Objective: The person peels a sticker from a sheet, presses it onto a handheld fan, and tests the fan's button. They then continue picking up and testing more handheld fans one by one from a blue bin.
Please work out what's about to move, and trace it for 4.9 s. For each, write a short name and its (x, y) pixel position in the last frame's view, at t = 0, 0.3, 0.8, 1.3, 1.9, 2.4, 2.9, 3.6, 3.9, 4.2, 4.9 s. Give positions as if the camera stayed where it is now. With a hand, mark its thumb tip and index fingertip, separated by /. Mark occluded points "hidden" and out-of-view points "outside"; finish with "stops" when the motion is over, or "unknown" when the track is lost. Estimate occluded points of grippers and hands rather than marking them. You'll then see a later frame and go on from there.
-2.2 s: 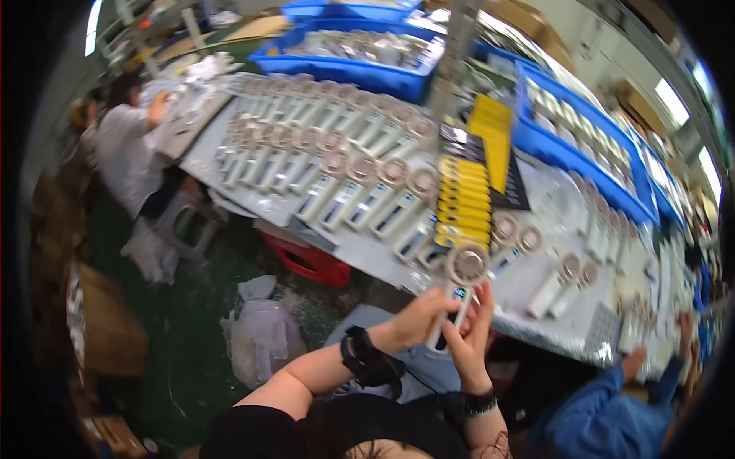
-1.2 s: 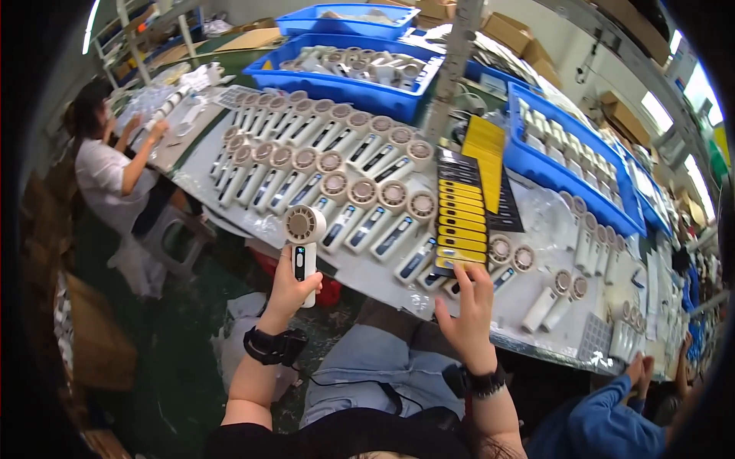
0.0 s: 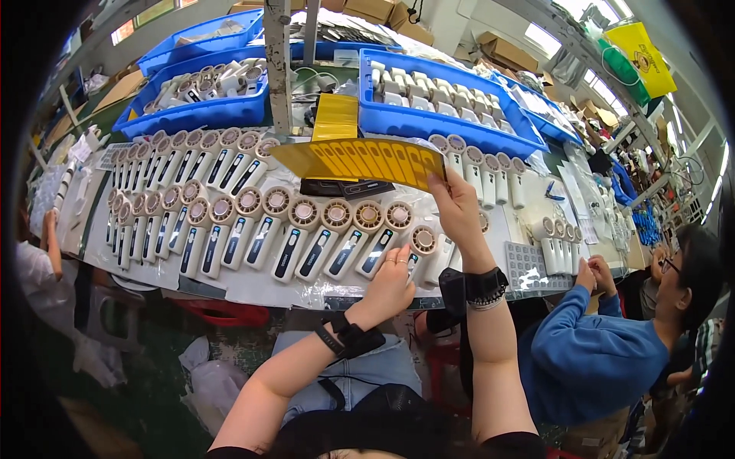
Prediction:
yellow and black sticker sheet: (358, 161) (346, 205) (321, 266) (337, 292) (339, 299) (325, 209) (330, 202) stops
white handheld fan: (439, 260) (439, 260) (439, 260) (439, 260) (439, 260) (439, 260) (450, 248) (401, 284) (373, 280) (363, 277) (350, 291)
black oblong sticker: hidden hidden hidden (324, 261) (333, 260) (456, 254) (475, 266) (428, 301) (399, 309) (392, 322) hidden
left hand: (410, 280)/(406, 244) (396, 296)/(391, 254) (300, 257)/(309, 245) (324, 274)/(332, 266) (328, 278)/(337, 278) (292, 153)/(278, 142) (440, 276)/(435, 259) (414, 295)/(417, 280) (393, 301)/(381, 273) (385, 300)/(372, 269) (347, 332)/(367, 277)
right hand: (431, 177)/(424, 171) (403, 237)/(390, 216) (377, 327)/(353, 316) (342, 272)/(332, 258) (347, 274)/(347, 270) (433, 265)/(458, 252) (445, 277)/(476, 261) (440, 304)/(444, 291) (397, 317)/(397, 306) (398, 328)/(403, 319) (419, 343)/(430, 325)

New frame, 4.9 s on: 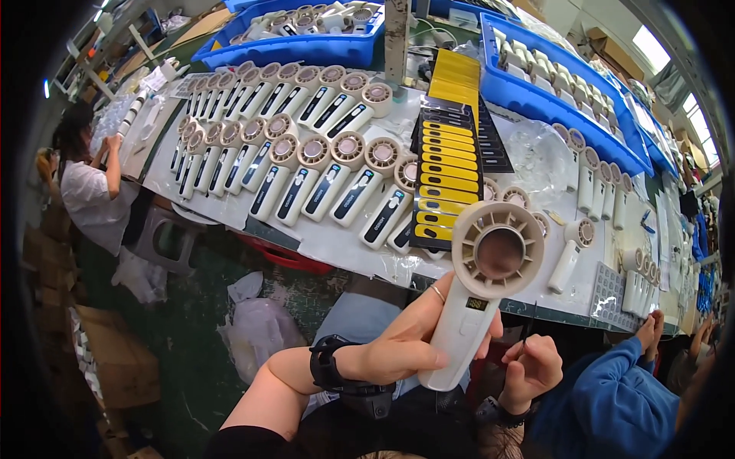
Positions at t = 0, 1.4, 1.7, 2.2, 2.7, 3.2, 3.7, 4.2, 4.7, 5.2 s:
white handheld fan: (475, 296) (451, 269) (451, 272) (452, 271) (451, 270) (451, 269) (447, 273) (446, 275) (443, 269) (442, 266)
left hand: (461, 350)/(489, 277) (436, 279)/(457, 256) stops
right hand: (507, 359)/(525, 343) (451, 336)/(457, 323) (452, 340)/(459, 327) (448, 334)/(456, 322) (449, 334)/(455, 320) (450, 332)/(457, 319) (446, 335)/(452, 322) (445, 334)/(452, 322) (442, 332)/(447, 319) (442, 326)/(446, 312)

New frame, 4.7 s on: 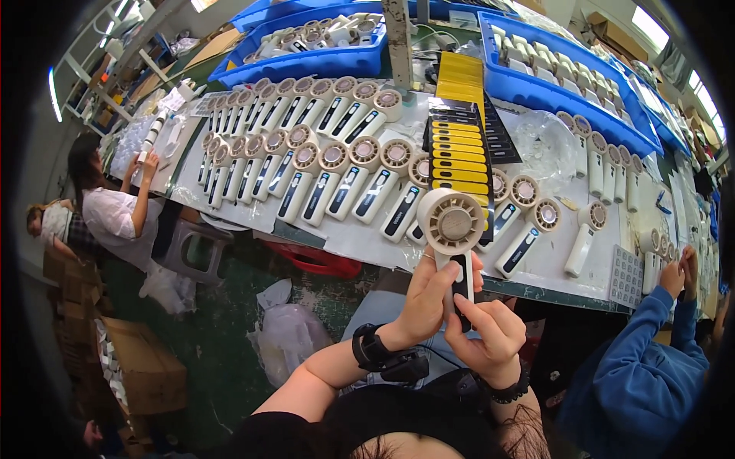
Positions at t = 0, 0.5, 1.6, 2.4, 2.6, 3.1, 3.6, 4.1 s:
white handheld fan: (454, 254) (453, 251) (382, 216) (305, 254) (315, 253) (327, 259) (341, 251) (353, 236)
black oblong sticker: (459, 287) (460, 283) hidden (318, 262) (329, 261) (340, 269) (355, 260) (367, 247)
left hand: (452, 267)/(462, 250) (457, 263)/(464, 242) (401, 234)/(392, 198) (310, 260)/(307, 241) (323, 262)/(318, 240) (339, 266)/(335, 246) (346, 262)/(345, 243) (347, 270)/(343, 242)
right hand: (458, 315)/(460, 300) (458, 310)/(460, 294) (421, 294)/(411, 267) (358, 290)/(341, 278) (366, 302)/(352, 288) (381, 308)/(365, 295) (382, 273)/(378, 288) (403, 256)/(398, 267)

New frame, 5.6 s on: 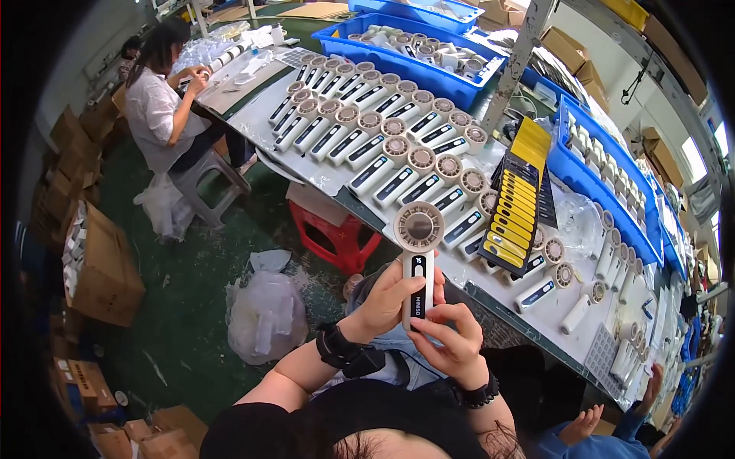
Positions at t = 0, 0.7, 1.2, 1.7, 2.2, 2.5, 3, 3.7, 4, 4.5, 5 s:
white handheld fan: hidden (415, 262) (415, 262) (416, 263) (414, 261) (419, 261) (418, 258) (424, 260) (424, 265) (494, 284) (574, 312)
black oblong sticker: hidden (415, 286) (416, 286) (416, 286) (415, 287) (421, 286) (420, 285) (424, 285) (423, 288) (489, 305) (568, 327)

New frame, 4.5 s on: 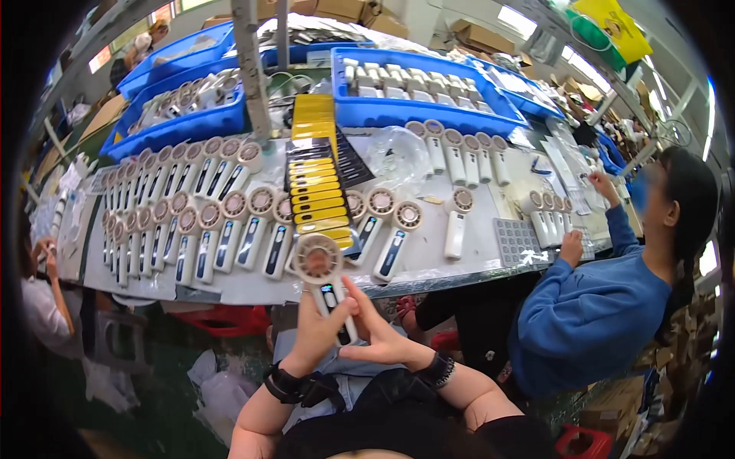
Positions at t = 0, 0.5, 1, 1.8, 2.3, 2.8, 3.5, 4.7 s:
yellow and black sticker sheet: (318, 195) (318, 195) (318, 195) (337, 257) (330, 298) (335, 311) (327, 200) (332, 210)
white handheld fan: (326, 288) (445, 240) (428, 229) stops
black oblong sticker: (334, 311) (449, 257) (429, 240) stops
black oblong sticker: hidden hidden hidden hidden (324, 269) (326, 273) (476, 228) (492, 238)
left hand: (348, 303)/(341, 279) (374, 298)/(363, 258) (306, 263)/(281, 231) (331, 299)/(301, 254) (319, 281)/(326, 274) (327, 295)/(332, 293) (288, 162)/(269, 146) (427, 265)/(426, 246)
right hand: (340, 354)/(348, 279) (429, 277)/(450, 238) (419, 255)/(439, 226) (366, 266)/(371, 224) (349, 276)/(334, 264) (338, 288)/(336, 281) (454, 241)/(477, 229) (480, 242)/(489, 230)

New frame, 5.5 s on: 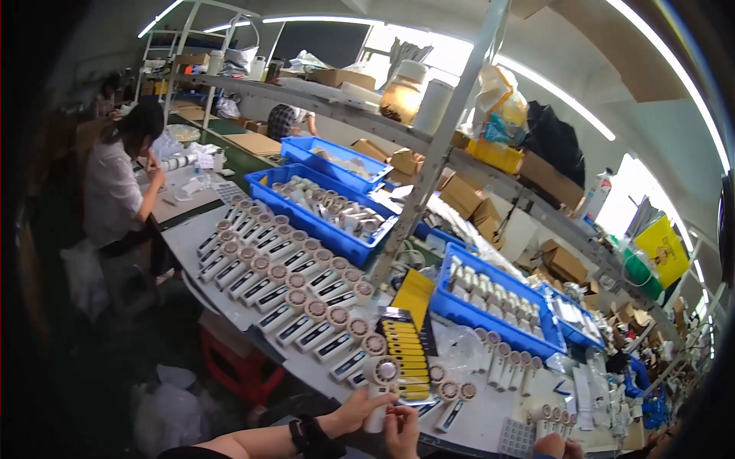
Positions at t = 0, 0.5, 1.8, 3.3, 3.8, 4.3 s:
white handheld fan: (380, 392) (366, 399) (348, 392) (347, 381) stops
black oblong sticker: (396, 405) hidden hidden (350, 406) stops
left hand: (390, 394)/(393, 392) (386, 406)/(382, 397) (361, 390)/(365, 383) (331, 377)/(362, 381) stops
right hand: (389, 414)/(398, 406) (382, 419)/(383, 409) (384, 422)/(388, 406) (348, 427)/(352, 414) stops

